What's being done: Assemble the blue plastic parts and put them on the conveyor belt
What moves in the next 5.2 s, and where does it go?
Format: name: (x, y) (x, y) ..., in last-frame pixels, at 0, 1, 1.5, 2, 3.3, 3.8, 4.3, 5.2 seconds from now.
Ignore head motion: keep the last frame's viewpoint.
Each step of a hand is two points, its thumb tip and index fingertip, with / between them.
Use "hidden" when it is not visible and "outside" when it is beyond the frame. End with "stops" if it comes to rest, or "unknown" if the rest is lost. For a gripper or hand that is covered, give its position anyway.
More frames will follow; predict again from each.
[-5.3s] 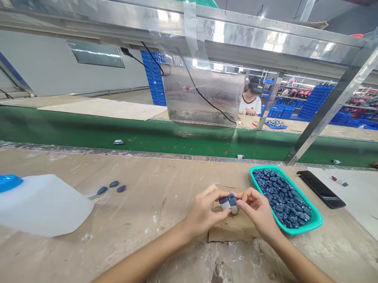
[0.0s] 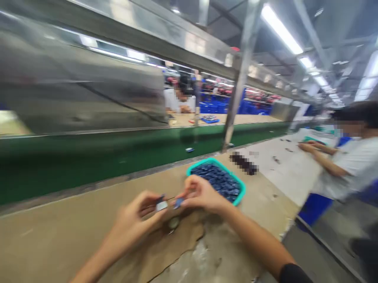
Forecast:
grey and blue plastic body: hidden (161, 209) (168, 208) (160, 199) (162, 164) stops
small dark blue plastic cover: (178, 203) (168, 205) (169, 207) hidden hidden hidden hidden hidden
right hand: (178, 212)/(186, 192) (163, 216)/(180, 200) (168, 213)/(168, 197) (178, 201)/(179, 181) (206, 180)/(203, 177) (208, 179)/(205, 176) (198, 184)/(193, 179) (176, 223)/(171, 225)

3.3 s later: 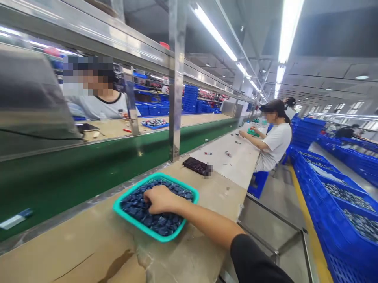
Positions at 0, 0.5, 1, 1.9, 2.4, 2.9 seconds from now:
right hand: (150, 210)/(145, 206) (151, 208)/(147, 204) (128, 226)/(119, 223) outside outside outside

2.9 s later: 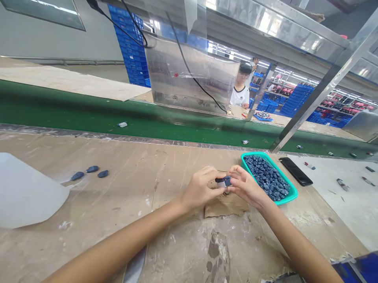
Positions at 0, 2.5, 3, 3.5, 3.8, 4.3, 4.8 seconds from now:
grey and blue plastic body: (223, 182) (243, 145) stops
grey and blue plastic body: (123, 124) hidden hidden (218, 155) (220, 160) (224, 166) (227, 172)
small dark blue plastic cover: hidden hidden (267, 157) (252, 170) (230, 186) (232, 181) (233, 171)
right hand: (232, 181)/(233, 175) (254, 167)/(252, 163) (262, 159)/(264, 157) (250, 172)/(250, 170) (235, 189)/(234, 187) (234, 181)/(238, 181) (233, 174)/(244, 170)

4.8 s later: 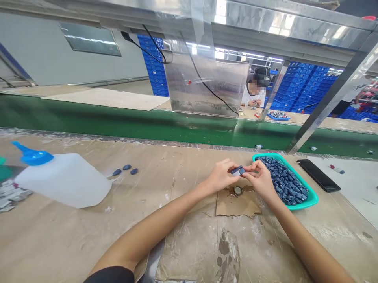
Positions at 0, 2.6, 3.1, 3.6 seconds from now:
grey and blue plastic body: (236, 171) (230, 139) stops
right hand: (242, 173)/(253, 170) (266, 167)/(260, 161) (269, 168)/(261, 165) (266, 167)/(262, 166)

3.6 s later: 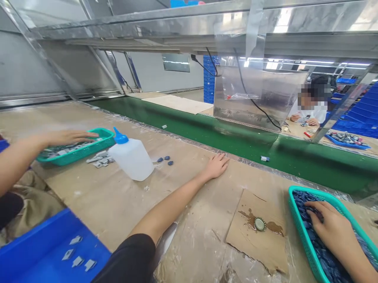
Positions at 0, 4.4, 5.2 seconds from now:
grey and blue plastic body: (164, 127) hidden (255, 204)
small dark blue plastic cover: hidden (283, 213) (270, 206)
right hand: (309, 209)/(303, 205) (288, 216)/(282, 213) (273, 213)/(277, 216)

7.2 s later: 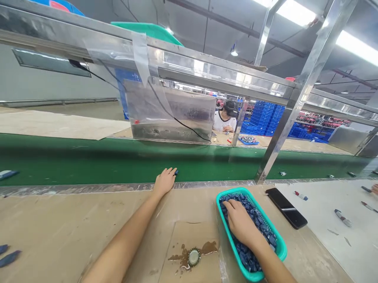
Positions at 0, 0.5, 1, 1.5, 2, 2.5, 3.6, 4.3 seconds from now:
grey and blue plastic body: (176, 172) (184, 177) stops
grey and blue plastic body: (7, 175) (7, 175) (7, 175) (7, 175) (7, 175) (7, 175) (7, 175) (154, 225)
small dark blue plastic cover: hidden hidden hidden (229, 197) (233, 188) (226, 194) (223, 196) (211, 211)
left hand: (174, 175)/(177, 169) (175, 180)/(176, 171) (175, 180)/(175, 170) (176, 182)/(178, 178) (176, 181)/(179, 178) (176, 181)/(179, 177) (135, 178)/(132, 163) (163, 210)/(166, 208)
right hand: (230, 212)/(222, 204) (231, 213)/(221, 204) (230, 202)/(219, 194) (232, 201)/(226, 197) (233, 191)/(231, 187) (226, 196)/(225, 195) (223, 198)/(223, 199) (213, 214)/(212, 212)

